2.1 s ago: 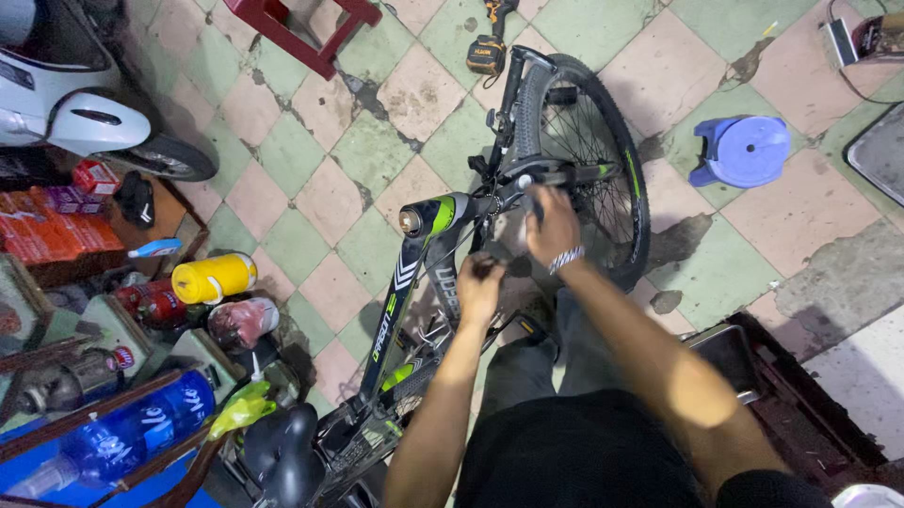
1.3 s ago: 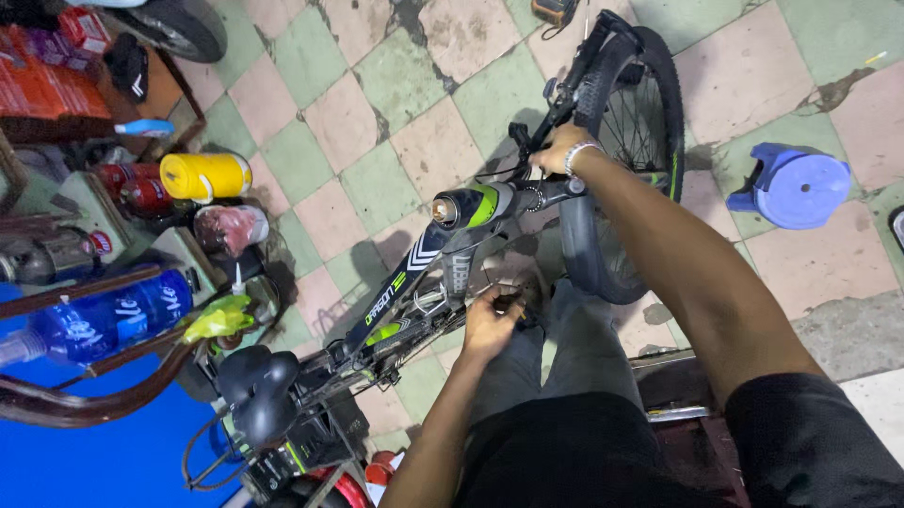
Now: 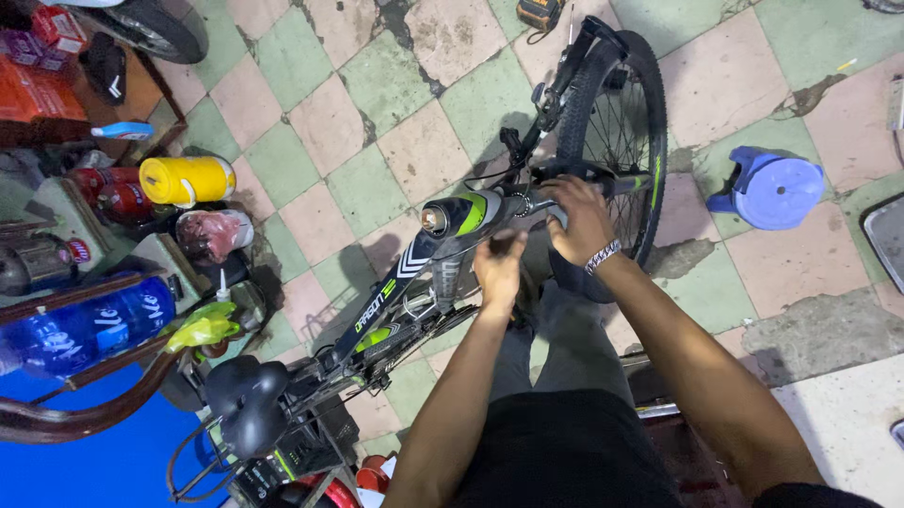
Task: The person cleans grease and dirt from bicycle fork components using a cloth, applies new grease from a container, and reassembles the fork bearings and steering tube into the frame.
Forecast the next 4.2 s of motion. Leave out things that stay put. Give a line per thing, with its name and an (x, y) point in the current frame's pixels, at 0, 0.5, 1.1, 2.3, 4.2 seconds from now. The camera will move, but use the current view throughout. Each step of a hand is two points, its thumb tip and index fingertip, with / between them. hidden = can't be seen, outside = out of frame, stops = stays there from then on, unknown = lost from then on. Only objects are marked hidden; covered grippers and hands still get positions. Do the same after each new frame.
bicycle fork with front wheel: (582, 183) (578, 186) (627, 185) stops
left hand: (523, 235)/(513, 231) (523, 211)/(510, 213) (508, 252)/(557, 252) outside outside
right hand: (551, 219)/(541, 192) (550, 222)/(540, 195) (621, 268)/(644, 232) outside outside

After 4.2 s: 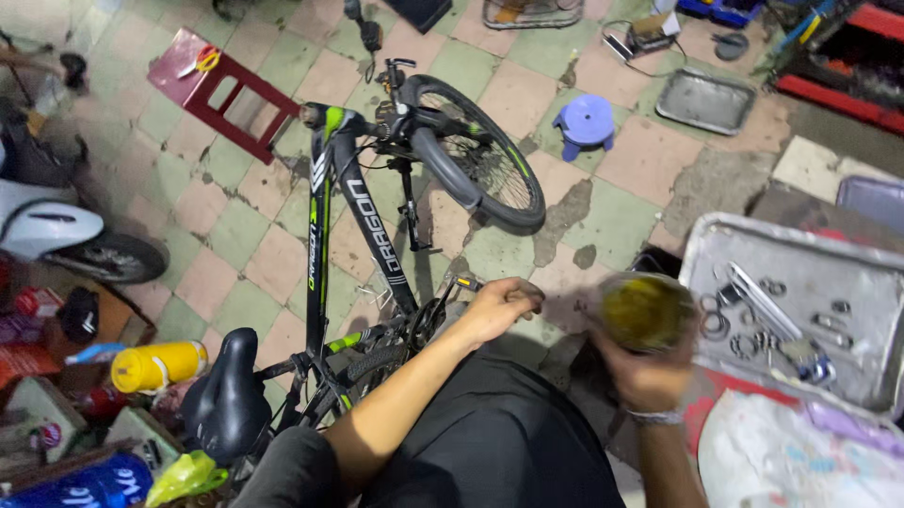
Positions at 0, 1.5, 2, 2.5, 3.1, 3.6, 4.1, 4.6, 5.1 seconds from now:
jar of yellow grease: (644, 315) (291, 68) (284, 62) (289, 69) (292, 81) (289, 83) (286, 85) (252, 50) (221, 36)
small dark bearing ring: hidden (207, 21) (212, 23) (233, 39) (211, 37) stops
left hand: (532, 304)/(539, 299) (299, 107)/(295, 83) (302, 111)/(295, 84) (327, 112)/(302, 90) (304, 119)/(283, 101) (300, 118)/(275, 99) (307, 135)/(285, 121) (250, 119)/(232, 98) (316, 155)/(297, 111)
right hand: (627, 335)/(660, 294) (342, 143)/(355, 80) (332, 138)/(352, 78) (333, 144)/(356, 84) (340, 156)/(352, 97) (338, 157)/(348, 98) (340, 157)/(346, 97) (323, 135)/(316, 63) (306, 129)/(287, 55)

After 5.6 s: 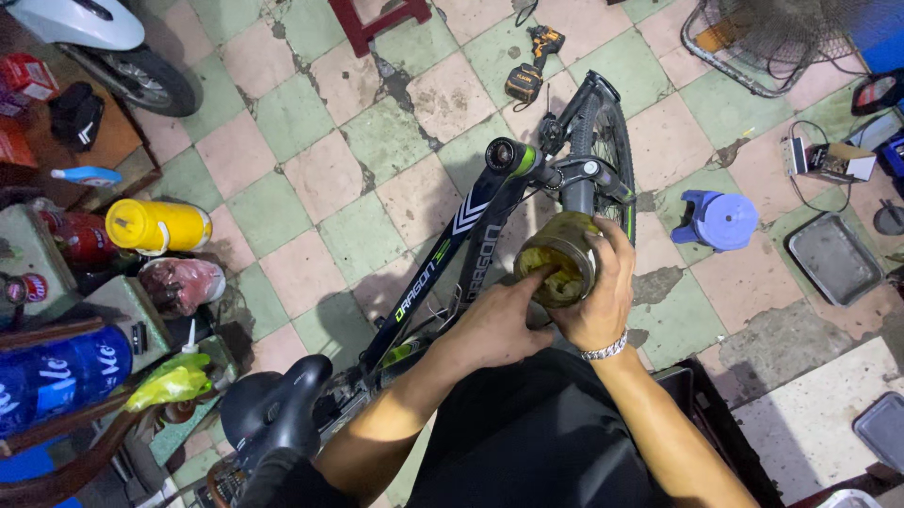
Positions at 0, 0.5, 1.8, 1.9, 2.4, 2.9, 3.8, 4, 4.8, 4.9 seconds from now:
jar of yellow grease: (559, 264) (558, 263) (567, 255) (568, 254) (570, 254) (572, 254) (579, 255) (574, 256) (567, 276) (570, 278)
left hand: (548, 337)/(538, 272) (557, 328)/(557, 277) (502, 213)/(499, 157) (506, 211)/(502, 157) (469, 213)/(482, 161) (496, 213)/(497, 158) (525, 247)/(536, 195) (520, 290)/(549, 245) (546, 316)/(557, 256) (548, 316)/(559, 259)
right hand: (546, 285)/(594, 232) (539, 282)/(591, 234) (542, 274)/(600, 222) (542, 274)/(602, 221) (547, 277)/(602, 223) (549, 275)/(603, 223) (557, 273)/(614, 222) (553, 272)/(607, 221) (556, 296)/(596, 247) (560, 296)/(597, 249)

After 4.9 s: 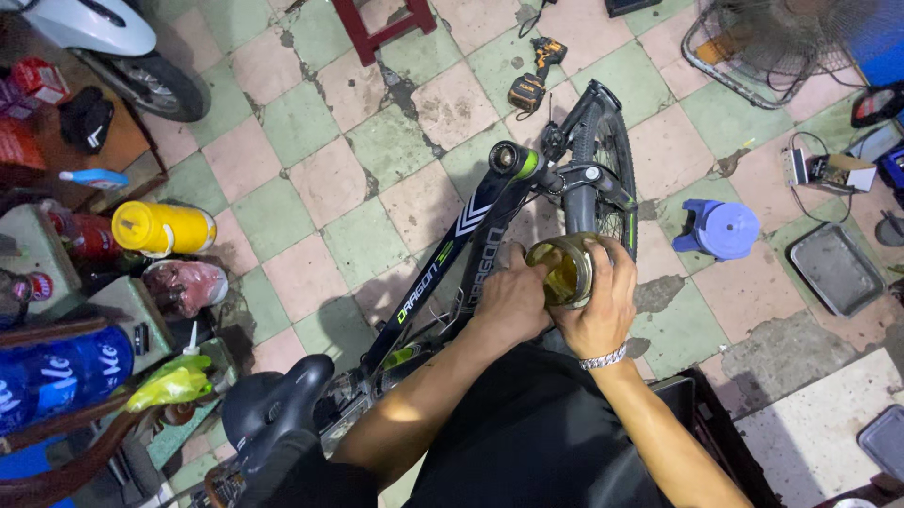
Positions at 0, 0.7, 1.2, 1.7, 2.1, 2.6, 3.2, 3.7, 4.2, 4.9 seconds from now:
jar of yellow grease: (564, 270) (566, 273) (552, 259) (551, 254) stops
left hand: (543, 310)/(554, 253) (552, 319)/(557, 262) (468, 203)/(472, 152) (453, 191)/(473, 150) (456, 186)/(486, 143) (476, 192)/(484, 143) (473, 203)/(474, 156) (486, 178)/(475, 132) (520, 177)/(491, 133) (508, 189)/(498, 148)
right hand: (554, 288)/(590, 240) (552, 293)/(598, 245) (537, 283)/(585, 232) (535, 279)/(586, 226) stops

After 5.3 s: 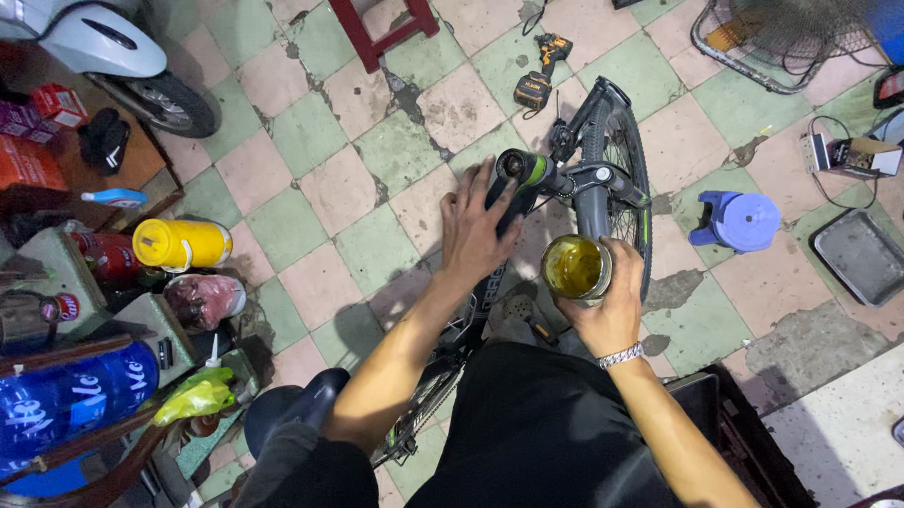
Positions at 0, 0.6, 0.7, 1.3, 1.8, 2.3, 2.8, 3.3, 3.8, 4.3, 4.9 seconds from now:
left hand: (518, 221)/(511, 178) (526, 229)/(506, 172) (531, 234)/(517, 175) (546, 314)/(572, 263) (545, 325)/(550, 275) (496, 237)/(497, 188) (503, 199)/(500, 154) (511, 200)/(494, 160) (518, 208)/(512, 169) (515, 203)/(511, 165) (513, 196)/(507, 168)

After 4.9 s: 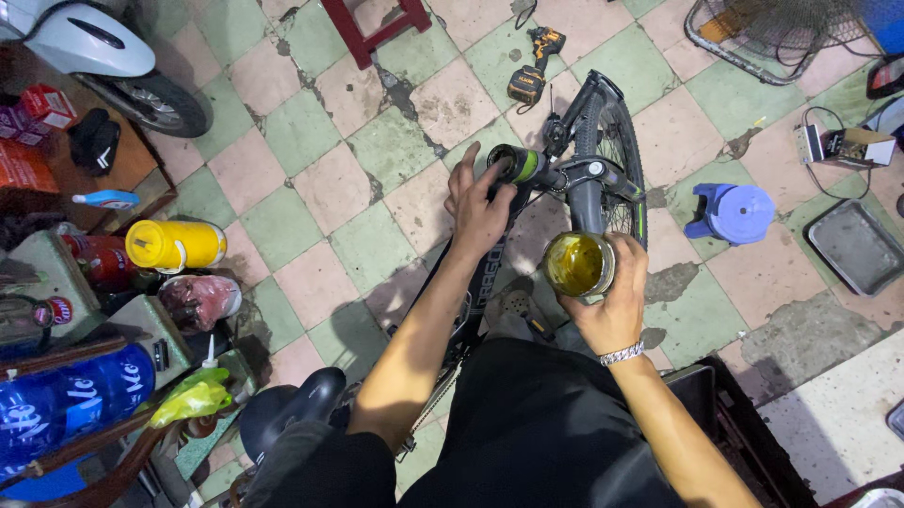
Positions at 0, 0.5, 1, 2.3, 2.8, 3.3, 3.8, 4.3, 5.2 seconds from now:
left hand: (513, 193)/(507, 165) (486, 200)/(486, 160) (469, 207)/(486, 161) (507, 198)/(511, 161) (482, 206)/(486, 145) (462, 185)/(498, 145) (468, 189)/(500, 160) (472, 213)/(503, 169) (503, 241)/(505, 186)

